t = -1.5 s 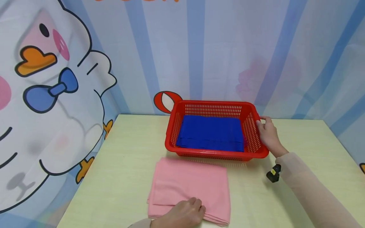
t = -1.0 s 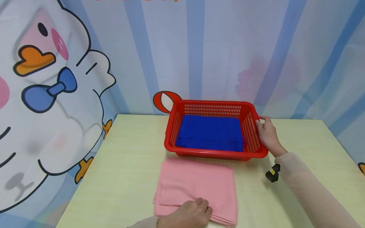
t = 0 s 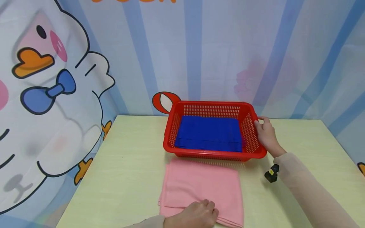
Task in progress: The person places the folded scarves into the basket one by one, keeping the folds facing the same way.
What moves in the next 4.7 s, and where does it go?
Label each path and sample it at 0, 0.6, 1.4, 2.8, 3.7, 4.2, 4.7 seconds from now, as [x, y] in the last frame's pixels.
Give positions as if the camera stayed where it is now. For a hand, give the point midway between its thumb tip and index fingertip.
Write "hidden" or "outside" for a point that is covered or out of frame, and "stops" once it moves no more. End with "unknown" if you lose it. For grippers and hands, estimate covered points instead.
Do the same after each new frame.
folded pink scarf: [202, 191] [206, 192] [211, 192] stops
left hand: [208, 209] [212, 209] [220, 213] [215, 195] [195, 175] [191, 172] [186, 170]
right hand: [251, 118] [251, 118] [251, 118] [251, 119] [260, 137] [259, 145] [258, 153]

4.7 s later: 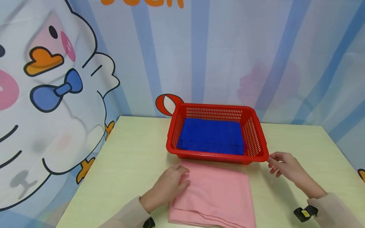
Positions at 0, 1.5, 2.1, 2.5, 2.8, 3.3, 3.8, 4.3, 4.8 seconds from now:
left hand: [188, 172] [177, 173] [178, 179] [178, 182] [178, 183] [177, 184] [177, 184] [179, 181] [180, 182]
right hand: [260, 156] [249, 182] [246, 187] [242, 188] stops

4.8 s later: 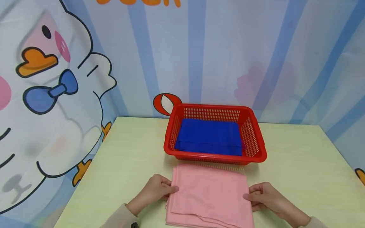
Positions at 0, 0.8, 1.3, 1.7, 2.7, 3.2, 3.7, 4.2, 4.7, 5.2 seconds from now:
right hand: [238, 190] [237, 189] [237, 187] [237, 187] [239, 186] [239, 185] [240, 186] [240, 186] stops

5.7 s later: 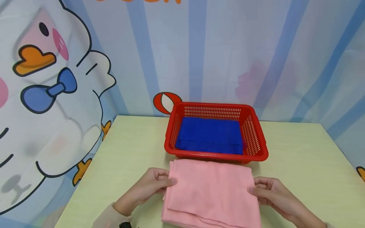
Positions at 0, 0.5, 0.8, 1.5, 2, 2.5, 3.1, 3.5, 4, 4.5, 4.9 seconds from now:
folded pink scarf: [211, 193] [211, 191] [211, 189] [210, 187] [210, 188] [210, 188] [211, 187] [211, 187] [210, 184] [210, 181] [210, 176]
left hand: [177, 176] [177, 173] [177, 172] [177, 166] [176, 166] [175, 167] [174, 168] [174, 167] [173, 164] [173, 161] [174, 156]
right hand: [243, 181] [242, 178] [242, 176] [241, 174] [242, 175] [242, 174] [243, 173] [244, 172] [243, 167] [243, 165] [242, 163]

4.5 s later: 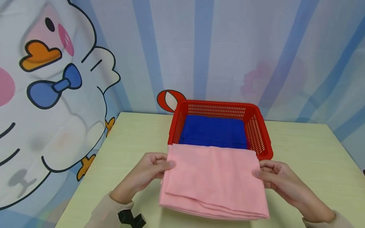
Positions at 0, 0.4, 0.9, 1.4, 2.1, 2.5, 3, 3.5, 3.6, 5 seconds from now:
folded pink scarf: [214, 180] [213, 176] [213, 172] [215, 168] [216, 164] [216, 162] [216, 160] [215, 157] [215, 155] [215, 147]
left hand: [177, 159] [177, 155] [177, 152] [178, 150] [180, 146] [180, 144] [180, 142] [179, 139] [179, 138] [180, 131]
right hand: [247, 165] [246, 163] [246, 159] [248, 156] [248, 152] [248, 150] [247, 148] [246, 145] [246, 144] [245, 134]

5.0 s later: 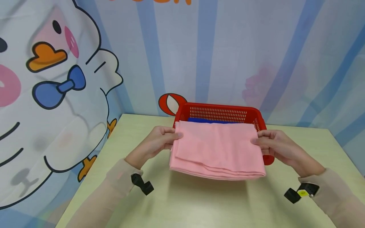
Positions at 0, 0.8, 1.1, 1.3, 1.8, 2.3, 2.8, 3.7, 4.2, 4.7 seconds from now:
folded pink scarf: [217, 149] [216, 142] [217, 139] [218, 138] [218, 135] [218, 132] [218, 130] stops
left hand: [182, 133] [182, 127] [183, 124] [184, 122] [185, 120] [186, 118] [186, 115] [188, 114] stops
right hand: [246, 137] [246, 131] [246, 128] [246, 126] [245, 123] [245, 122] [244, 120] [241, 119] stops

